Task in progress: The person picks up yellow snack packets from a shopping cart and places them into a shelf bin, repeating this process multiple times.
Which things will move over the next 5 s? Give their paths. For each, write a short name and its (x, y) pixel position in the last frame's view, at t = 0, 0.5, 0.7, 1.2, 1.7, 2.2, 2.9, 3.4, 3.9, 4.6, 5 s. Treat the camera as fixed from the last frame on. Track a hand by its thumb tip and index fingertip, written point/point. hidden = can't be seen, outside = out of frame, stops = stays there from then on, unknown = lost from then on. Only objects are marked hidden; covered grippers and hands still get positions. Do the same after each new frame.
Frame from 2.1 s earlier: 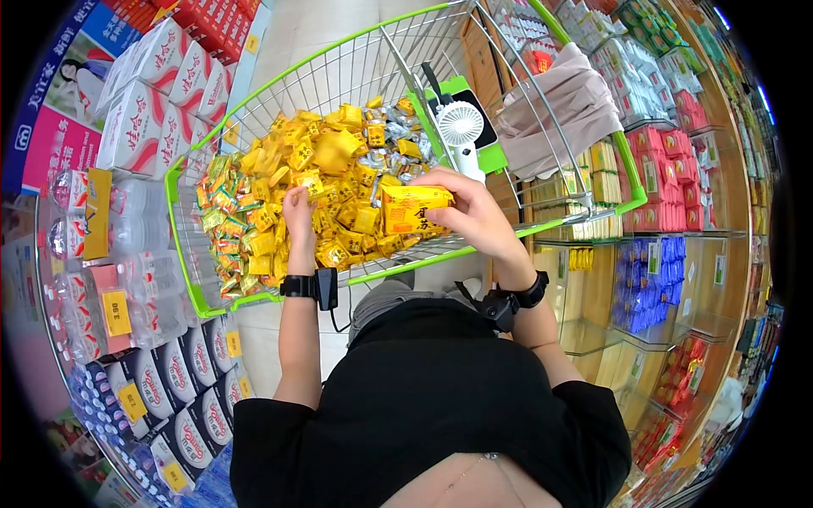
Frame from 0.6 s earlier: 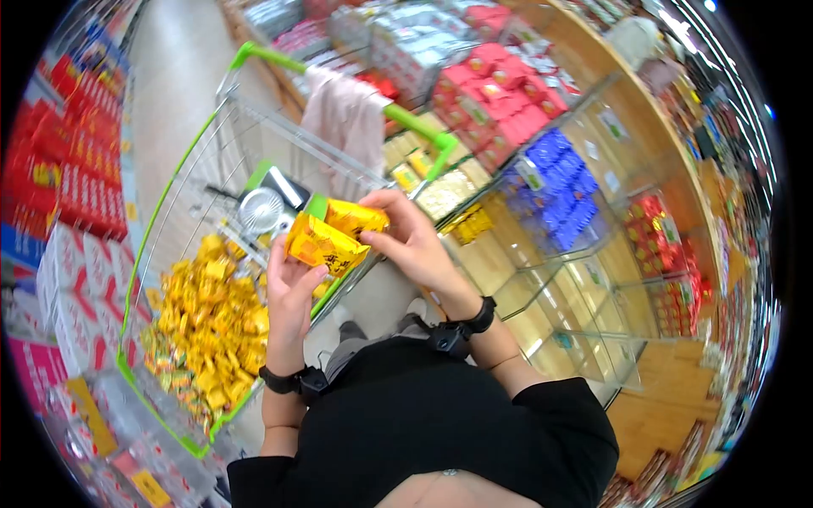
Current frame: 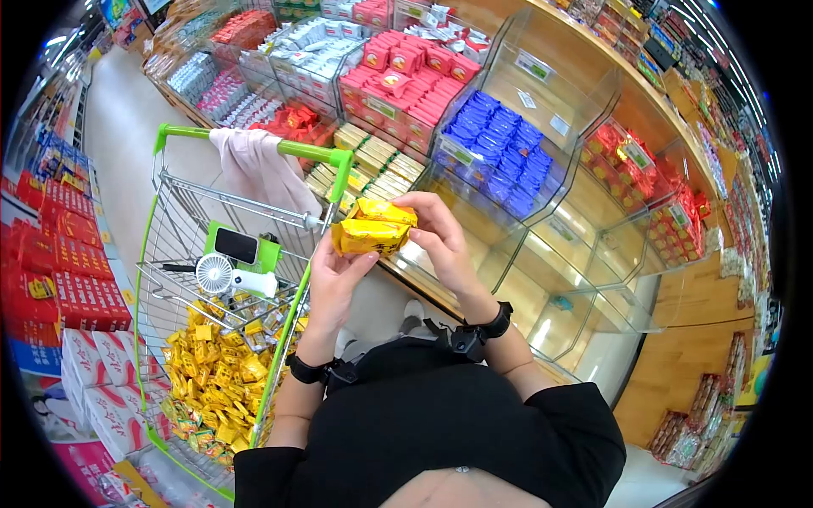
yellow snack packet: (385, 212) (480, 218) (502, 223) (505, 216) (500, 185) (490, 170) (484, 163) (462, 185) (433, 231) (423, 238) (422, 238)
yellow snack packet: (371, 236) (465, 238) (484, 239) (492, 229) (491, 203) (480, 189) (479, 177) (457, 194) (429, 238) (420, 243) (419, 243)
left hand: (373, 251)/(358, 219) (463, 251)/(455, 229) (479, 251)/(473, 232) (469, 221)/(468, 207) (472, 199)/(468, 184) (461, 187)/(457, 173) (459, 174)/(457, 162) (438, 186)/(441, 192) (427, 228)/(430, 231) (420, 234)/(418, 241) (418, 235)/(422, 237)
right hand: (409, 233)/(399, 199) (479, 256)/(488, 206) (499, 249)/(509, 213) (502, 241)/(513, 206) (500, 212)/(508, 177) (487, 199)/(498, 160) (482, 187)/(491, 155) (460, 199)/(465, 179) (432, 242)/(437, 228) (421, 244)/(427, 231) (420, 242)/(428, 227)

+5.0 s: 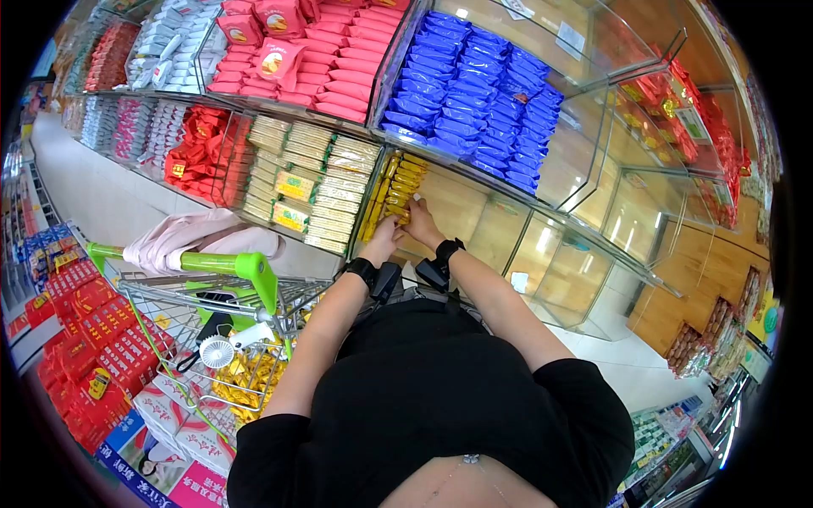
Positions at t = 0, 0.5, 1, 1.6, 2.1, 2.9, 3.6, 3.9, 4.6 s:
left hand: (397, 213)/(401, 211) (398, 213)/(399, 211) (394, 213)/(395, 211) (393, 212)/(395, 209) (390, 212)/(393, 209) (390, 238)/(400, 236) (347, 328)/(358, 314) (340, 371)/(344, 356) (276, 435)/(285, 430)
right hand: (400, 223)/(406, 199) (409, 219)/(416, 208) (405, 220)/(411, 208) (405, 219)/(407, 208) (410, 223)/(415, 212) (412, 225)/(414, 213) (388, 328)/(363, 313) (367, 372)/(344, 362) (298, 436)/(289, 432)

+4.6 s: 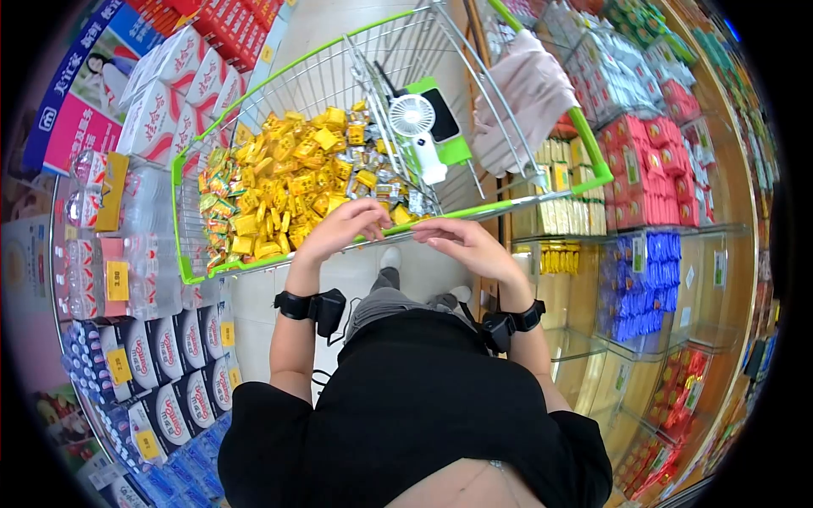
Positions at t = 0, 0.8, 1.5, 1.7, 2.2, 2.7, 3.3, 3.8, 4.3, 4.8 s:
yellow snack packet: hidden hidden hidden hidden (284, 186) (301, 185) (298, 185) (297, 180) (308, 176) (316, 176)
yellow snack packet: hidden hidden hidden hidden hidden hidden hidden hidden (288, 193) (271, 161)
left hand: (380, 208)/(387, 219) (258, 208)/(260, 209) (269, 199)/(280, 190) (270, 199)/(280, 186) (280, 192)/(280, 179) (293, 190)/(296, 176) (289, 198)/(290, 194) (290, 214)/(296, 199) (281, 197)/(283, 193) (264, 168)/(265, 155)
right hand: (433, 241)/(417, 226) (314, 213)/(310, 208) (310, 211)/(310, 206) (311, 212)/(311, 207) (313, 207)/(311, 201) (305, 194)/(309, 173) (304, 182)/(311, 165) (304, 179)/(311, 158) (316, 178)/(320, 155) (324, 178)/(329, 153)

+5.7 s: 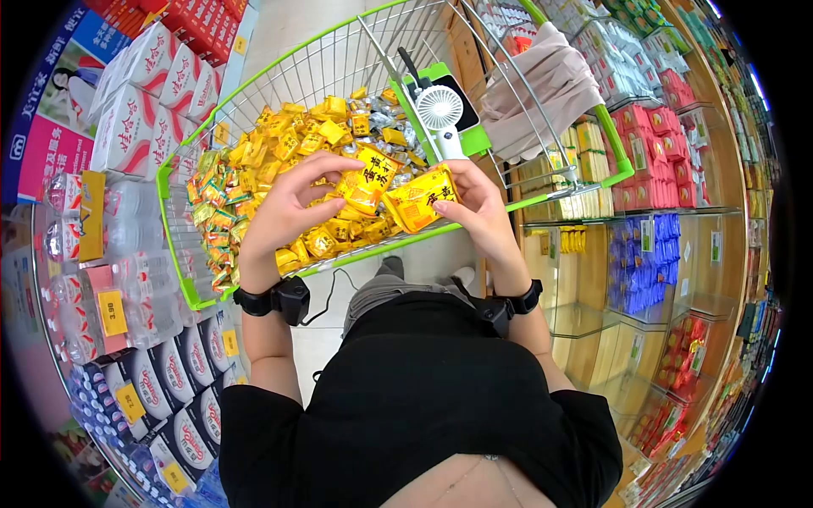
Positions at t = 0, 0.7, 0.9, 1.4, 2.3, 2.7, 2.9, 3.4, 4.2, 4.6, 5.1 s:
yellow snack packet: (422, 199) (515, 220) (535, 230) (586, 252) (643, 296) (653, 316) (658, 319) (663, 301) (609, 267) (573, 264) (552, 261)
yellow snack packet: (366, 179) (483, 208) (510, 217) (580, 234) (652, 283) (664, 305) (666, 307) (670, 290) (615, 262) (577, 259) (557, 258)
left hand: (341, 202)/(359, 165) (455, 227)/(481, 190) (482, 235)/(508, 201) (556, 245)/(578, 225) (636, 289)/(651, 276) (652, 303)/(664, 294) (655, 306)/(666, 296) (654, 300)/(668, 283) (600, 266)/(612, 254) (568, 260)/(575, 248) (554, 256)/(550, 257)
right hand: (435, 202)/(436, 166) (521, 225)/(528, 189) (540, 233)/(547, 198) (590, 257)/(596, 228) (642, 302)/(649, 282) (648, 320)/(659, 310) (653, 325)/(662, 313) (658, 307)/(665, 304) (605, 275)/(614, 265) (567, 272)/(573, 264) (548, 267)/(556, 261)

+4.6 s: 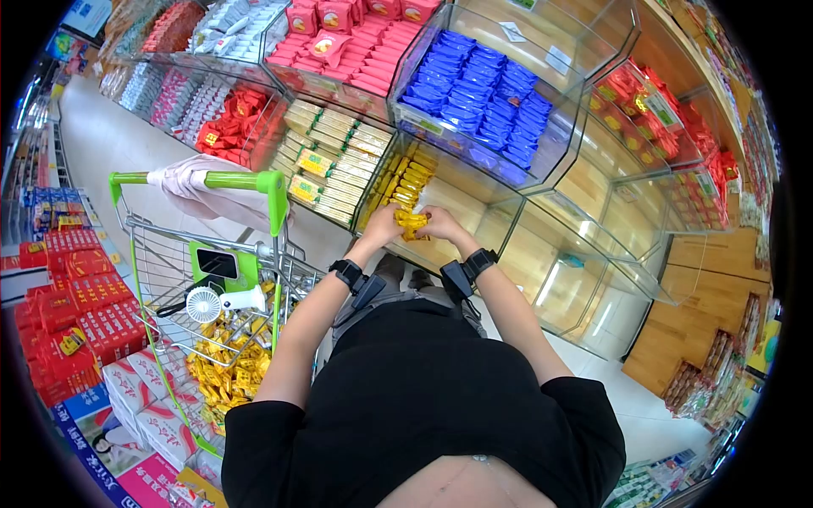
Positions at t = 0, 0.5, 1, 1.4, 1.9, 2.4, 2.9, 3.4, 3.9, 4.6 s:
left hand: (402, 229)/(400, 208) (404, 225)/(406, 225) (403, 220)/(404, 217) (400, 218)/(402, 214) (395, 220)/(399, 215) (395, 222)/(398, 220) (395, 221)/(399, 219) (398, 208)/(402, 205) (399, 195)/(406, 192) (366, 280)/(365, 266)
right hand: (417, 234)/(419, 216) (411, 237)/(414, 220) (400, 234)/(406, 214) (398, 232)/(404, 213) (400, 231)/(409, 212) (400, 226)/(410, 211) (407, 225)/(419, 207) (412, 227)/(419, 212) (425, 204)/(422, 193) (390, 275)/(379, 271)

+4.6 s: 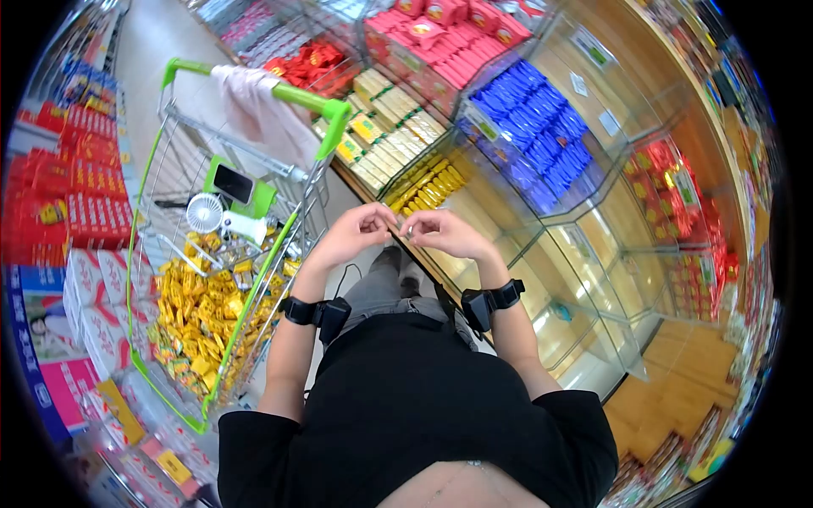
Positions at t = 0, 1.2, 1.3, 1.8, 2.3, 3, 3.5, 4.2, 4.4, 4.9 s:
yellow snack packet: hidden hidden hidden hidden hidden (205, 311) (157, 311) stops
left hand: (389, 234)/(393, 220) (222, 333)/(223, 324) (210, 332)/(211, 325) (191, 327)/(194, 323) (204, 313)/(206, 309) (203, 312)/(206, 306) (154, 334)/(157, 323) (194, 313)/(192, 305) (203, 323)/(202, 308) (210, 326)/(209, 316)
right hand: (413, 237)/(404, 231) (233, 317)/(229, 321) (222, 318)/(221, 320) (192, 313)/(207, 321) (193, 311)/(198, 313) (195, 313)/(198, 312) (163, 312)/(160, 297) stops

